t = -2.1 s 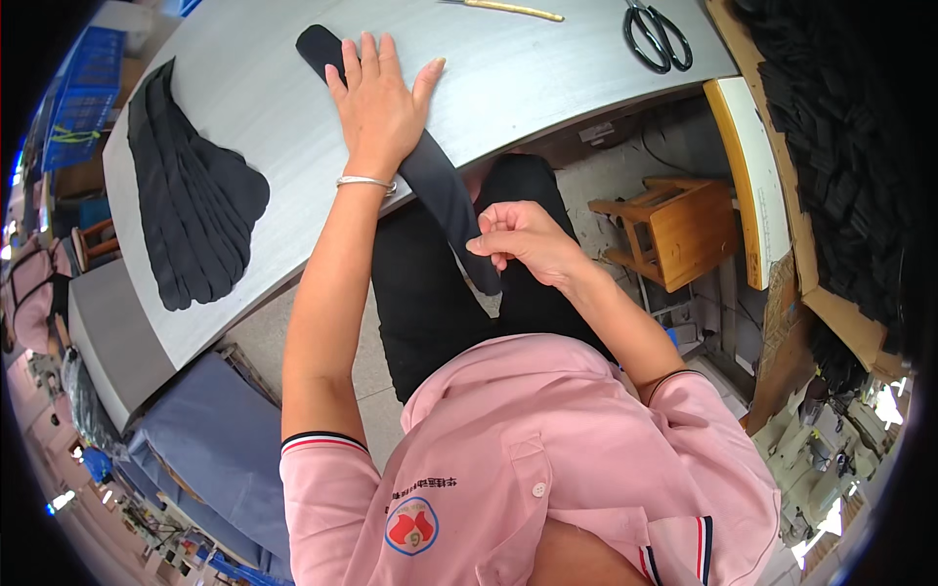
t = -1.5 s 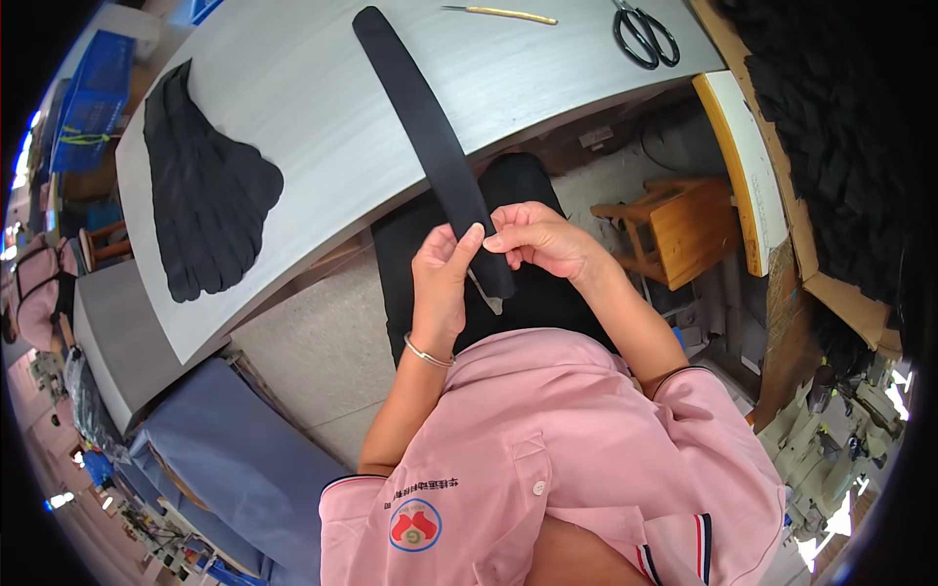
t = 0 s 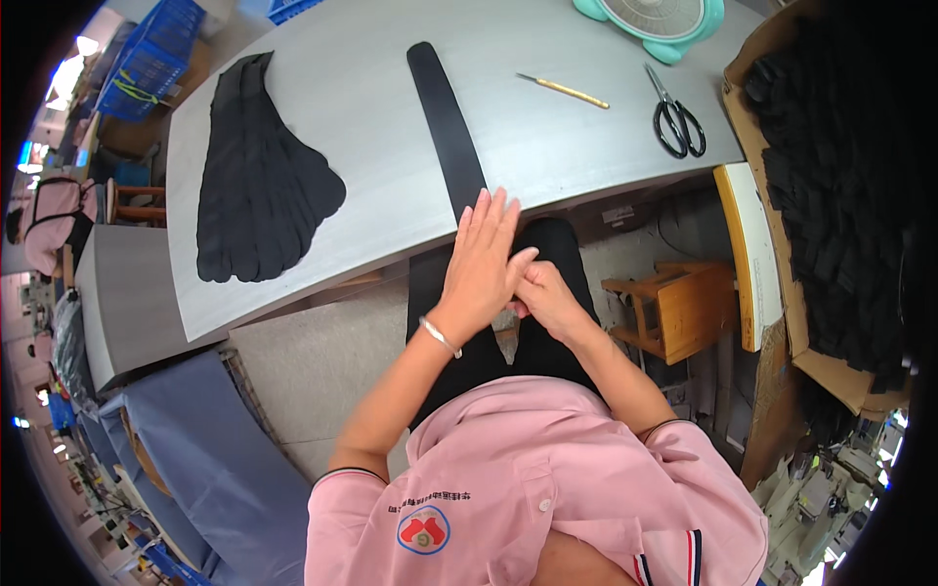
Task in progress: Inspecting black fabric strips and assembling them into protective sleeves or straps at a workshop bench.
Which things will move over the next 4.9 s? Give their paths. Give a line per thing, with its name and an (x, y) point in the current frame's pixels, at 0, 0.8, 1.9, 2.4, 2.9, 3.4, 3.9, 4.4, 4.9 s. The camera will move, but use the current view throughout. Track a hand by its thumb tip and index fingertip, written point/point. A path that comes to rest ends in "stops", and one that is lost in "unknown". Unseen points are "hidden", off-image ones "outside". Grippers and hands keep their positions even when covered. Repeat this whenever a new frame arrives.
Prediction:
black padded strap with rounded end: (463, 168) (485, 218) (529, 232) (511, 243) (492, 243) (527, 298) (559, 317) (445, 276) (478, 241)
wooden-handled awl: (564, 91) (564, 91) (564, 91) (564, 91) (564, 91) (564, 91) (564, 91) (564, 91) (559, 126)
left hand: (522, 249)/(512, 200) (460, 92)/(440, 64) (552, 291)/(554, 276) (557, 302)/(559, 282) (543, 311)/(546, 287) (420, 219)/(424, 203) (497, 276)/(495, 256) (413, 220)/(417, 197) (470, 216)/(475, 194)
right hand: (501, 271)/(506, 297) (551, 337)/(570, 362) (561, 348)/(553, 335) (571, 350)/(578, 318) (549, 341)/(546, 359) (619, 392)/(621, 405) (612, 365)/(618, 340) (560, 148)/(566, 119) (563, 135)/(561, 124)

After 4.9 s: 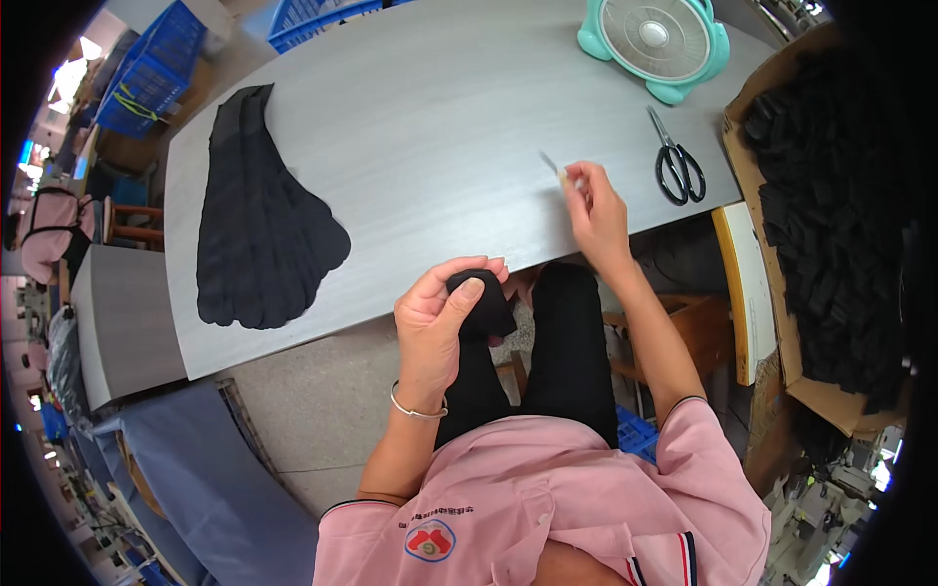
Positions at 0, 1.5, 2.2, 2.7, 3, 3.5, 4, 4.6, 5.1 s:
black padded strap with rounded end: (487, 308) (541, 394) (580, 396) (569, 386) (559, 389) (663, 376) (697, 488) hidden hidden
wooden-handled awl: (564, 179) (587, 378) (604, 381) (616, 383) (622, 384) hidden hidden hidden (621, 203)
left hand: (479, 282)/(484, 259) (553, 377)/(559, 354) (577, 382)/(584, 361) (572, 379)/(574, 366) (564, 372)/(569, 359) (420, 284)/(437, 241) (475, 243)/(479, 235) (392, 230)/(387, 218) (274, 216)/(249, 207)
right hand: (569, 187)/(566, 176) (583, 378)/(579, 367) (624, 392)/(611, 380) (606, 381)/(600, 371) (582, 388)/(588, 354) (666, 376)/(672, 383) (719, 480)/(714, 484) (651, 460)/(660, 458) (617, 226)/(613, 204)

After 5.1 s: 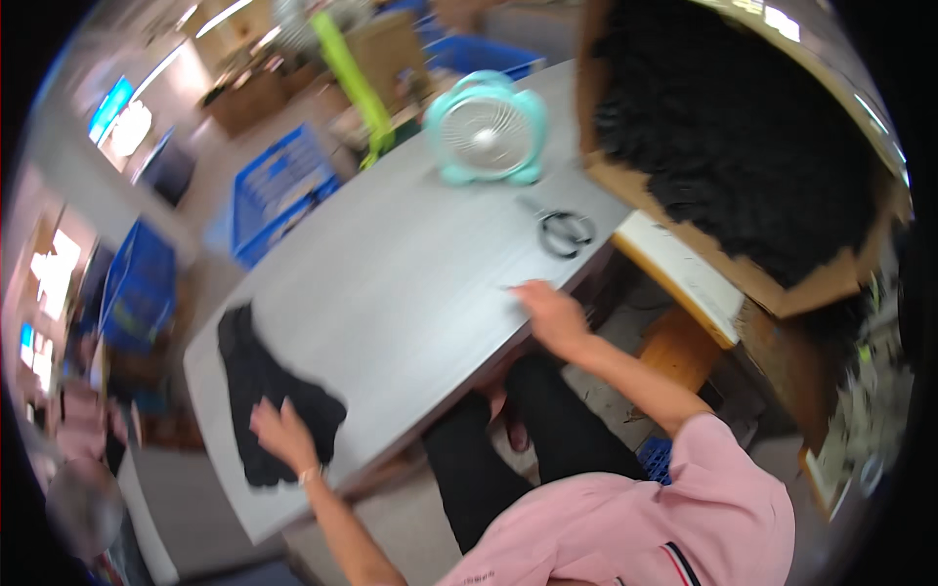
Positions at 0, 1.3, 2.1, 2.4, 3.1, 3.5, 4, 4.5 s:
wooden-handled awl: (517, 290) (516, 259) stops
black fabric sleeve: hidden (352, 322) (354, 324) (367, 315) (396, 339) stops
gray foam strip: hidden hidden (763, 108) (588, 206) (484, 359) (499, 395) (523, 412) (527, 418)
left hand: (285, 403)/(264, 401) (387, 364)/(362, 350) (390, 365)/(367, 351) (415, 347)/(386, 343) (511, 386)/(503, 371) (433, 374)/(429, 367) (499, 409)/(484, 398) (471, 411)/(451, 397)
right hand: (531, 307)/(518, 294) (707, 176)/(706, 163) (764, 143)/(765, 133) (615, 311)/(612, 299) (554, 425)/(551, 425) (606, 420)/(603, 406) (535, 423)/(520, 398) (521, 417)/(516, 402)

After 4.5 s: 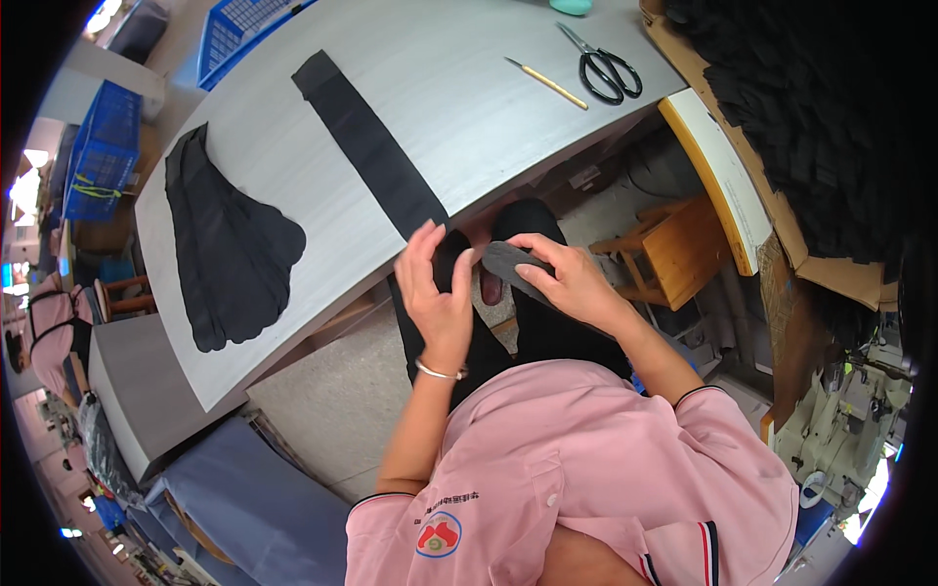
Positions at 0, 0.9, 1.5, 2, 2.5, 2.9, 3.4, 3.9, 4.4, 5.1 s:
black fabric sleeve: (380, 155) (384, 145) (382, 151) (387, 153) (393, 158) (397, 162) (401, 161) (413, 158) (415, 159) (431, 171)
gray foam strip: (531, 274) (479, 232) (469, 239) (471, 246) (521, 242) (538, 252) (514, 272) (553, 273) (575, 264) (543, 265)
left hand: (462, 252)/(441, 231) (425, 230)/(431, 215) (431, 246)/(433, 226) (431, 245)/(433, 226) (449, 243)/(455, 241) (459, 248)/(462, 246) (459, 242)/(460, 246) (477, 237)/(470, 238) (486, 245)/(483, 244) (490, 243)/(499, 246)
right hand: (523, 271)/(519, 252) (456, 230)/(450, 196) (447, 232)/(450, 200) (448, 237)/(453, 228) (460, 251)/(474, 218) (468, 258)/(489, 236) (475, 257)/(486, 252) (494, 240)/(508, 232) (501, 241)/(504, 227) (513, 234)/(516, 223)

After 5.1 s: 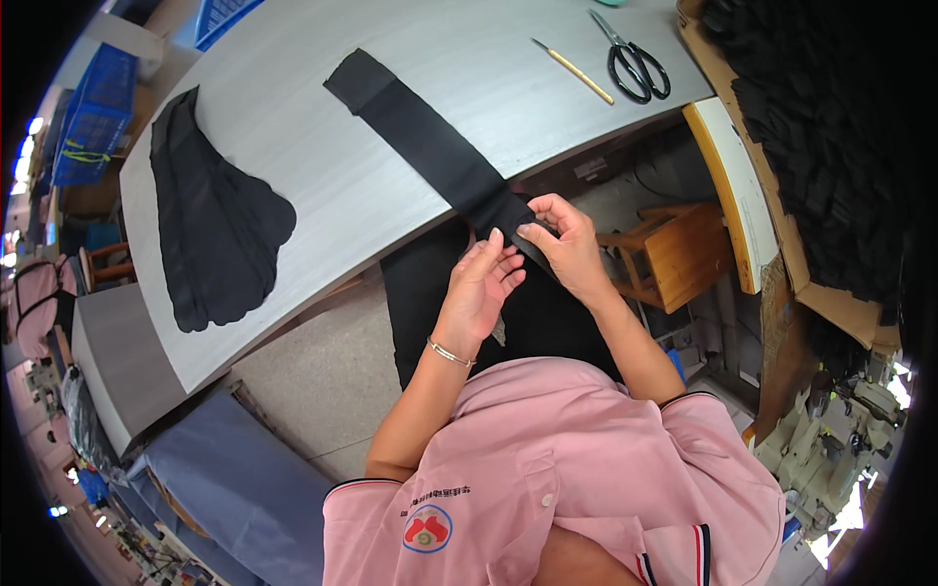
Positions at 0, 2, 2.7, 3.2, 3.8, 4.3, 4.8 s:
black fabric sleeve: (438, 152) (425, 169) (434, 156) (417, 160) (411, 168) (430, 172) (441, 181)
gray foam strip: (550, 264) (518, 280) (535, 271) (563, 307) (574, 320) (586, 329) (569, 317)
left hand: (496, 236)/(504, 238) (476, 228)/(501, 224) (491, 221)/(517, 222) (492, 222)/(511, 219) (479, 230)/(503, 233) (486, 225)/(508, 227) (494, 225)/(516, 225)
right hand: (521, 228)/(525, 217) (511, 297)/(525, 253) (532, 289)/(514, 257) (541, 307)/(513, 261) (520, 280)/(499, 245) (529, 284)/(517, 258) (538, 306)/(516, 267)

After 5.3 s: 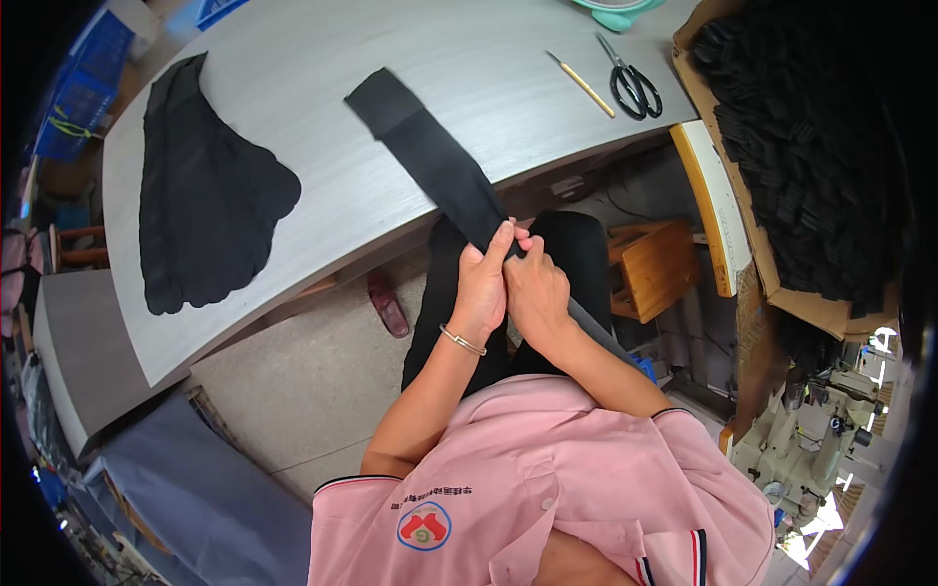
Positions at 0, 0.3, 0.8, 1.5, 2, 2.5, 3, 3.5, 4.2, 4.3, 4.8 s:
black fabric sleeve: (438, 166) (430, 167) (442, 176) (439, 167) (434, 173) (440, 169) (436, 176) (433, 178) (420, 191) (413, 192) (444, 196)
gray foam strip: (569, 308) (536, 280) (537, 278) (541, 276) (538, 274) (523, 271) (509, 252) (503, 245) (491, 246) (498, 252) (504, 251)
left hand: (503, 223)/(513, 225) (494, 219)/(511, 227) (490, 222)/(511, 223) (496, 224)/(514, 228) (490, 220)/(501, 222) (489, 226)/(504, 231) (480, 218)/(499, 222) (486, 224)/(507, 228) (466, 223)/(484, 222) (451, 210)/(474, 209) (492, 231)/(508, 230)
right hand: (516, 271)/(506, 252) (532, 301)/(516, 271) (535, 301)/(513, 260) (511, 258)/(502, 242) (511, 264)/(512, 258) (506, 268)/(492, 244) (501, 264)/(493, 249) (501, 264)/(485, 237) (494, 266)/(477, 238) (505, 277)/(480, 243) (504, 276)/(495, 244)

